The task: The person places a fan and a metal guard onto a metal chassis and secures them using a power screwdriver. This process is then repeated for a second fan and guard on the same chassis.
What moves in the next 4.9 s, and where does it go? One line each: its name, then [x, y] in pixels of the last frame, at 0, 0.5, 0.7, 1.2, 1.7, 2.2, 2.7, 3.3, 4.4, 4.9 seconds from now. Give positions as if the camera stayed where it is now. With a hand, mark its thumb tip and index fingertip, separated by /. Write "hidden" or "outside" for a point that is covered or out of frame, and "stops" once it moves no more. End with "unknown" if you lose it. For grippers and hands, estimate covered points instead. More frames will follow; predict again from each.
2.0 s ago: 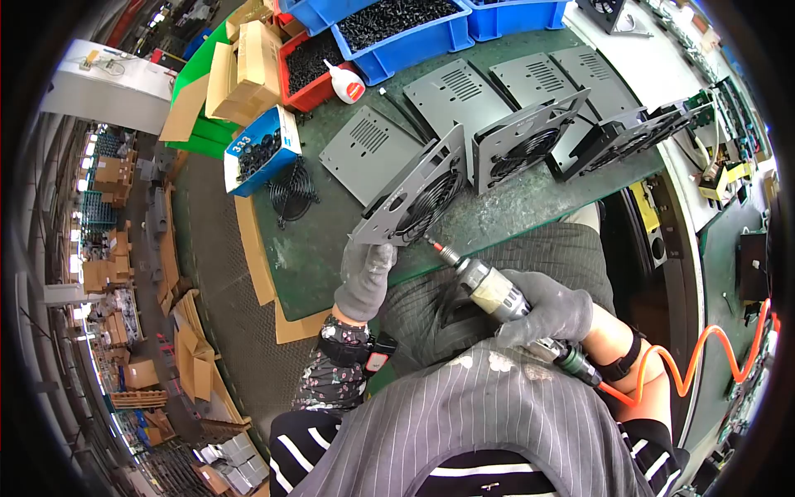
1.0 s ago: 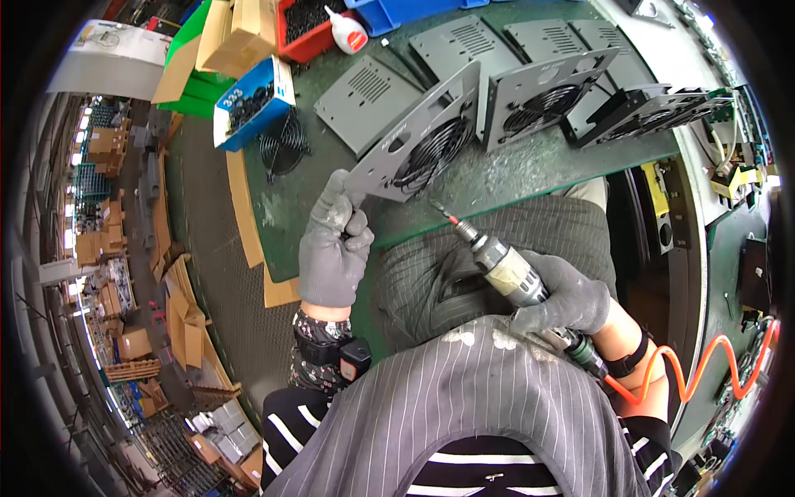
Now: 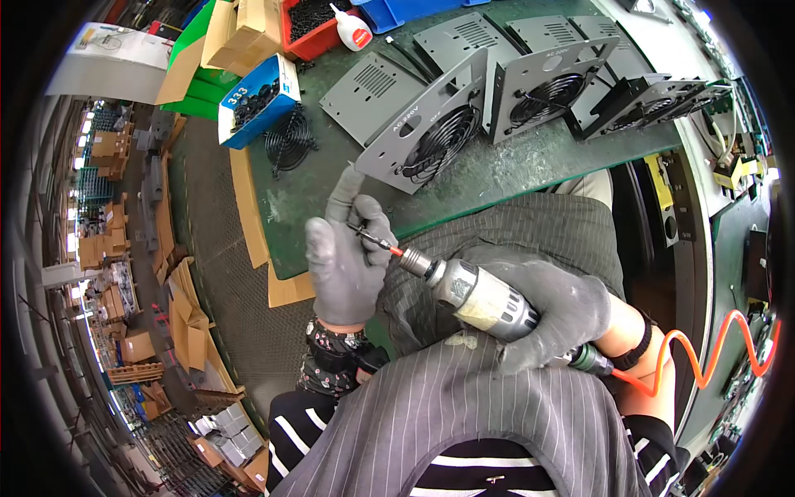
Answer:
pneumatic screwdriver with orange hose: [497, 308] [533, 296] [528, 289] [517, 284] [536, 290] [509, 285] [500, 289] [509, 304] [520, 297] [515, 280]
left hand: [343, 221]/[355, 177] [430, 177]/[404, 153] [427, 180]/[409, 161] [429, 182]/[407, 182] [338, 181]/[343, 157] [345, 198]/[366, 173] [352, 211]/[377, 197] [410, 230]/[427, 215] [384, 210]/[410, 203] [383, 175]/[390, 175]
right hand: [508, 372]/[483, 319] [544, 373]/[509, 307] [536, 359]/[507, 294] [517, 342]/[493, 311] [541, 359]/[507, 295] [508, 333]/[487, 285] [501, 339]/[480, 293] [510, 355]/[494, 315] [519, 353]/[494, 296] [503, 316]/[486, 277]

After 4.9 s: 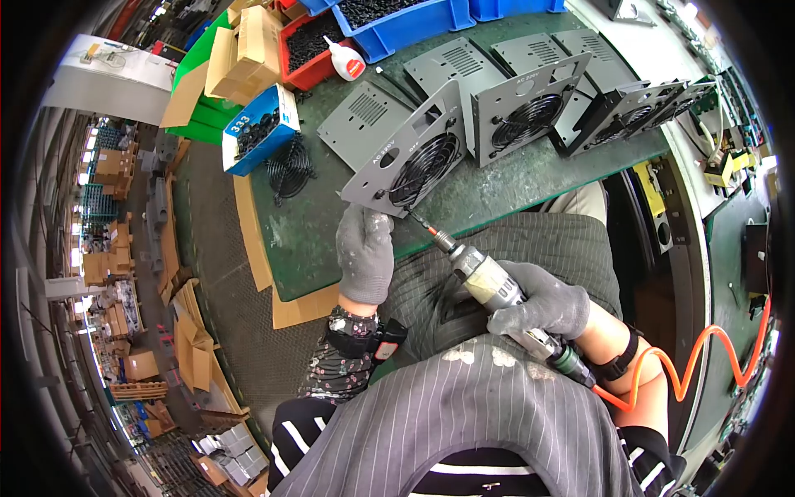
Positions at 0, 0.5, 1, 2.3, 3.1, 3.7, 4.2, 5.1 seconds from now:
pneumatic screwdriver with orange hose: [503, 296] [497, 294] [516, 291] [518, 308] [539, 234] [545, 229] [559, 254] [627, 272]
left hand: [377, 202]/[384, 201] [377, 206]/[385, 200] [327, 206]/[338, 186] [399, 244]/[423, 247] [411, 149]/[425, 144] [415, 167]/[428, 158] [403, 122]/[425, 112] [413, 62]/[405, 1]
right hand: [491, 330]/[476, 294] [485, 316]/[469, 293] [504, 326]/[491, 283] [516, 359]/[499, 318] [530, 266]/[517, 241] [544, 249]/[517, 246] [555, 291]/[533, 252] [619, 301]/[610, 270]

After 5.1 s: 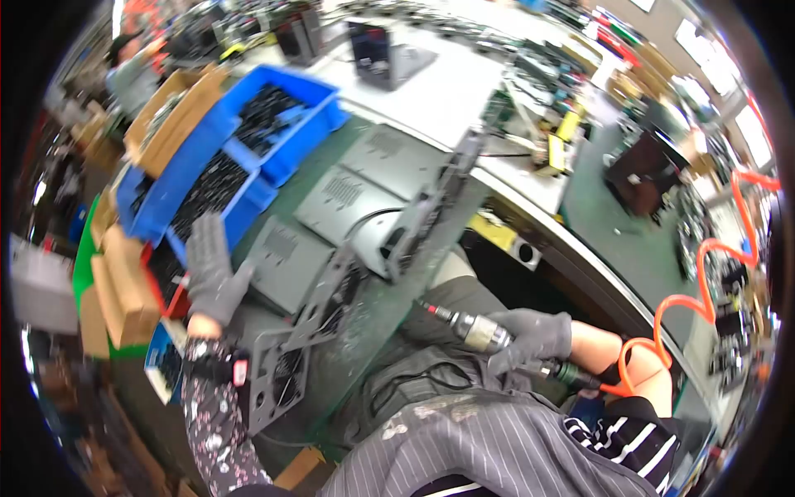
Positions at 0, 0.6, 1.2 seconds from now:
pneumatic screwdriver with orange hose: [491, 338] [568, 273] [551, 264]
left hand: [246, 264]/[213, 213] [275, 306]/[263, 263] [320, 305]/[318, 265]
right hand: [490, 371]/[479, 341] [548, 276]/[556, 279] [562, 213]/[564, 211]

